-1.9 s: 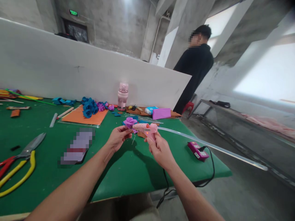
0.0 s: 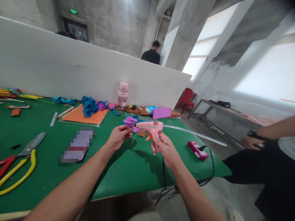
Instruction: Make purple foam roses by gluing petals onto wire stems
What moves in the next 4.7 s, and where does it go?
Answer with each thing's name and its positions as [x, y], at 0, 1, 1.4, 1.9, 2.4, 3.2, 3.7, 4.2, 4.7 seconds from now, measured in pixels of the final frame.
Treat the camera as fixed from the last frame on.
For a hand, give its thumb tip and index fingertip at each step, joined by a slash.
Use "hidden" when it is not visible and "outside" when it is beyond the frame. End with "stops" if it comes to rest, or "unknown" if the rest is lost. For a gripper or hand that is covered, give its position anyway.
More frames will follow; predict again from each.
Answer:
purple foam rose on wire stem: [130, 122] [129, 122] [128, 119] [127, 118] [128, 119] [128, 121] [129, 121] [128, 122] [123, 119]
pink hot glue gun: [152, 129] [160, 139] [156, 139] [160, 140] stops
left hand: [134, 129]/[132, 128] [132, 129]/[131, 129] [132, 126]/[130, 126] [131, 126]/[130, 125] [133, 127]/[131, 124] [132, 128]/[131, 125] [133, 128]/[131, 125] [132, 128]/[130, 126] [128, 126]/[125, 125]
right hand: [152, 135]/[149, 135] [160, 141]/[160, 144] [158, 135]/[158, 137] [134, 126]/[128, 127] [135, 126]/[131, 124] [133, 128]/[131, 124] [134, 128]/[131, 124] [133, 129]/[129, 125] [137, 124]/[136, 127]

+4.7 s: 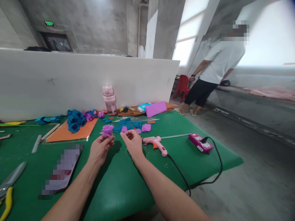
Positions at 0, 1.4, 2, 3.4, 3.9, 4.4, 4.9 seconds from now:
purple foam rose on wire stem: [107, 130] [116, 134] [117, 133] [113, 132] [116, 133] [111, 133] [112, 132]
left hand: [114, 137]/[112, 135] [121, 141]/[120, 135] [121, 141]/[121, 137] [119, 139]/[117, 139] [121, 140]/[120, 137] [118, 140]/[116, 135] [118, 138]/[116, 138]
right hand: [123, 133]/[124, 136] [114, 143]/[118, 137] [118, 140]/[119, 137] [124, 133]/[121, 135] [120, 137]/[119, 135] [117, 142]/[113, 135] [120, 137]/[118, 135]

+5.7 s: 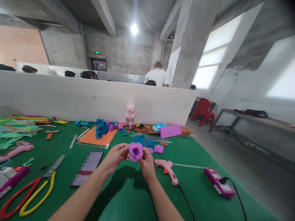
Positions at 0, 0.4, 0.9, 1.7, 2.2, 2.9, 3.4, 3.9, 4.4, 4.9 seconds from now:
left hand: [130, 147]/[133, 147] [126, 147]/[129, 148] [132, 144]/[133, 147] [131, 147]/[131, 152] [131, 147]/[131, 150] [133, 150]/[134, 152] [133, 152]/[133, 155] [131, 150]/[132, 152] [127, 145]/[130, 151] [130, 147]/[130, 151]

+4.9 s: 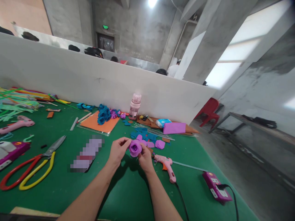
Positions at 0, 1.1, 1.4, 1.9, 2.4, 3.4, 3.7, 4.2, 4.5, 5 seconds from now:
purple foam rose on wire stem: [135, 148] [141, 138] [139, 137] [134, 137] [132, 133] [134, 135] [134, 136] [135, 136] stops
pink hot glue gun: [166, 164] [166, 164] [166, 164] [166, 164] [168, 161] [173, 155] [163, 152] [160, 150] [158, 148] [158, 148]
left hand: [133, 140]/[132, 143] [136, 144]/[137, 145] [138, 145]/[137, 143] [138, 144]/[136, 142] [136, 142]/[134, 139] [137, 144]/[136, 143] stops
right hand: [135, 150]/[134, 146] [140, 144]/[139, 145] [138, 145]/[138, 145] [136, 146]/[138, 145] [163, 151]/[163, 151] [175, 157]/[169, 160] [165, 155]/[158, 157] [160, 154]/[155, 153] stops

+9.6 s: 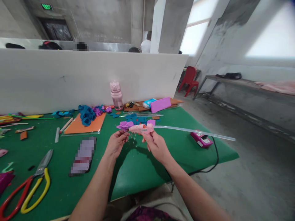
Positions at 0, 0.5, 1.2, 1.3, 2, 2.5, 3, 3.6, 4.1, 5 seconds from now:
pink hot glue gun: [144, 130] [144, 130] [152, 129] [157, 130] [145, 135] [145, 134] [145, 135] [147, 133] stops
right hand: [145, 135]/[142, 134] [145, 135]/[142, 135] [152, 133]/[149, 135] [153, 137]/[153, 135] [144, 141]/[142, 138] [144, 139]/[142, 138] [144, 140]/[142, 139] [147, 138]/[143, 138] [145, 138]/[142, 139] [148, 138]/[144, 139]

